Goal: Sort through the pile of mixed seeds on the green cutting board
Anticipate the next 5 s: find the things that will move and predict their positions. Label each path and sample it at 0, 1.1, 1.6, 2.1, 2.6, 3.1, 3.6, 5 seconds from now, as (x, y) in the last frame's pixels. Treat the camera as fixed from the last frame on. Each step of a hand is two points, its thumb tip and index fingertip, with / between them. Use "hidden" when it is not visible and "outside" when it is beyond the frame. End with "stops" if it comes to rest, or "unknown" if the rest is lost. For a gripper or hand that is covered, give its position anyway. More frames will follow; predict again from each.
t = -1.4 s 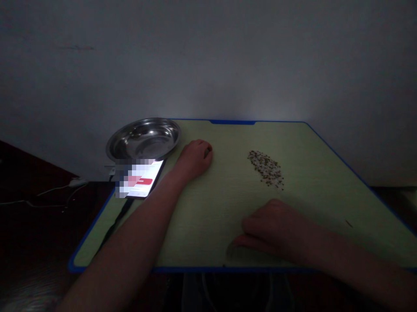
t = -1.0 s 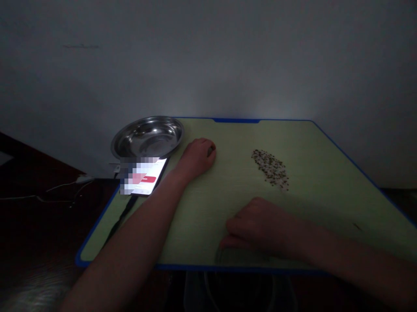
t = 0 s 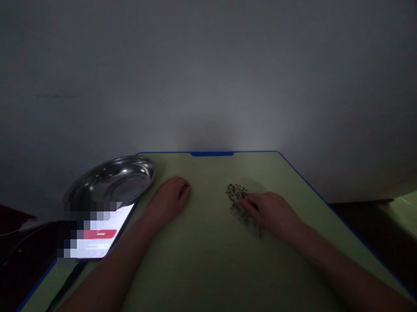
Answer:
clear plastic protractor: (248, 218) (233, 192) (235, 190) (239, 170) (238, 190) (247, 197) (224, 202) (247, 176)
left hand: (190, 188)/(189, 191) (191, 195)/(193, 196) (190, 197)/(192, 196) (190, 201)/(192, 197) stops
right hand: (242, 201)/(249, 211) (230, 178)/(228, 181) (233, 175)/(231, 179) (237, 159)/(234, 162) (231, 181)/(224, 180) (243, 190)/(233, 193) (223, 193)/(215, 199) (239, 170)/(239, 165)

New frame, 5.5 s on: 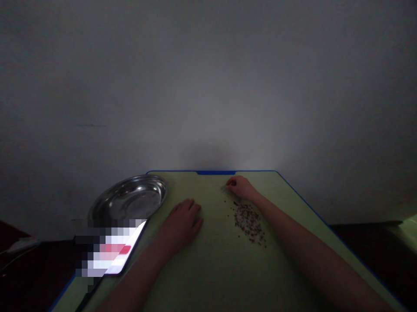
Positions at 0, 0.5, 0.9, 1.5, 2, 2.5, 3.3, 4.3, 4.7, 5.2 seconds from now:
clear plastic protractor: (237, 199) (221, 205) (224, 226) (241, 231) (263, 255) (258, 251) (252, 247) (233, 255) (236, 294) (238, 285)
small bunch of dark seeds: hidden (226, 212) (225, 231) (233, 258) (233, 258) (233, 258) (233, 258) (233, 264) (234, 307) outside
left hand: (200, 219)/(201, 211) (192, 210)/(197, 200) (192, 210)/(198, 200) (196, 212)/(199, 203) (198, 213)/(200, 203) (198, 213)/(200, 205) (199, 213)/(201, 205) (200, 215)/(202, 207) stops

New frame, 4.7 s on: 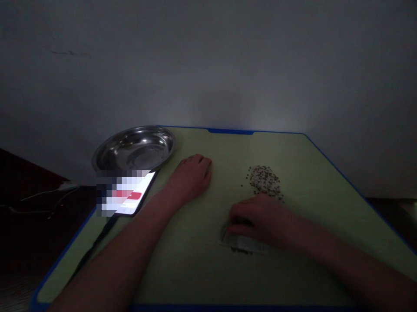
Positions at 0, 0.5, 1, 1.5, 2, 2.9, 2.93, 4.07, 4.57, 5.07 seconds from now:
clear plastic protractor: (244, 242) (246, 235) (242, 276) (245, 295) (246, 298) (256, 159) (256, 159) (255, 172) stops
small bunch of dark seeds: (241, 251) (243, 263) (244, 291) hidden hidden hidden hidden hidden hidden hidden
right hand: (228, 230)/(235, 229) (231, 215)/(242, 221) (223, 255)/(237, 257) (222, 273)/(236, 274) (223, 280)/(237, 281) (256, 147)/(256, 146) (255, 149)/(256, 147) (252, 160)/(256, 154) unknown

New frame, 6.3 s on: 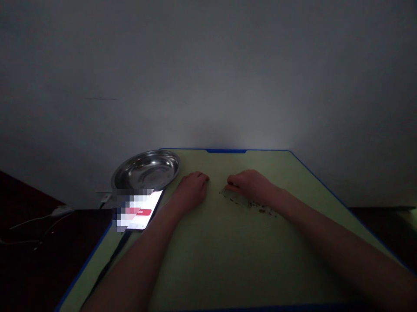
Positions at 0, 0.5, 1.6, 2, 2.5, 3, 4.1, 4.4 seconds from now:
clear plastic protractor: (235, 196) (234, 187) (231, 199) (230, 204) (236, 206) (259, 217) (253, 221) (248, 232)
small bunch of dark seeds: (231, 200) (225, 228) stops
right hand: (227, 187)/(233, 187) (224, 178)/(232, 179) (218, 190)/(229, 192) (215, 195)/(226, 198) (221, 195)/(233, 199) (241, 201)/(255, 208) (240, 206)/(252, 215) (235, 211)/(247, 219)

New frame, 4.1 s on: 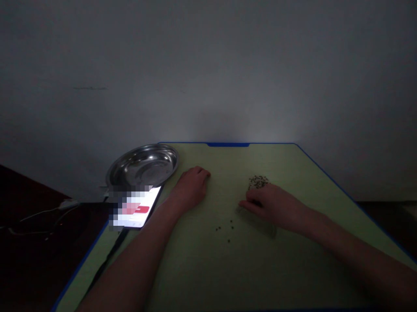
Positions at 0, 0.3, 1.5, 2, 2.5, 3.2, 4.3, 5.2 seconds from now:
clear plastic protractor: (257, 219) (251, 230) (226, 230) (232, 277) (248, 304) outside (293, 205) (296, 188)
small bunch of dark seeds: (226, 229) (226, 229) (222, 238) (225, 288) hidden hidden hidden hidden
left hand: (204, 180)/(210, 176) (205, 181)/(210, 178) (205, 181)/(210, 179) (206, 182)/(211, 178) (207, 182)/(211, 179) (208, 183)/(211, 179) (116, 167)/(100, 170) unknown
right hand: (243, 203)/(255, 212) (237, 208)/(250, 217) (210, 219)/(223, 214) (209, 273)/(222, 255) (223, 299)/(240, 285) outside/(217, 291) (280, 183)/(287, 196) (290, 170)/(303, 185)

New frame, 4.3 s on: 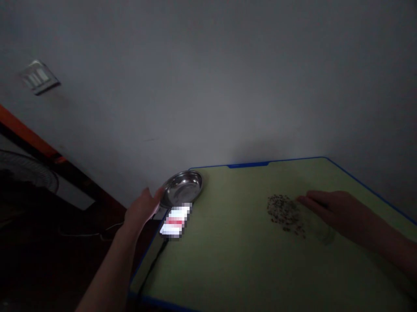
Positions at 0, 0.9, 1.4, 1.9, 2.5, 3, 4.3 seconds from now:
clear plastic protractor: (315, 224) (316, 205) (314, 192) (313, 191) (303, 202) (284, 196) (250, 191)
right hand: (295, 200)/(310, 214) (306, 186)/(325, 202) (314, 176)/(319, 193) (309, 181)/(316, 193) (300, 188)/(300, 192) (282, 185)/(281, 189) (246, 180)/(243, 180)

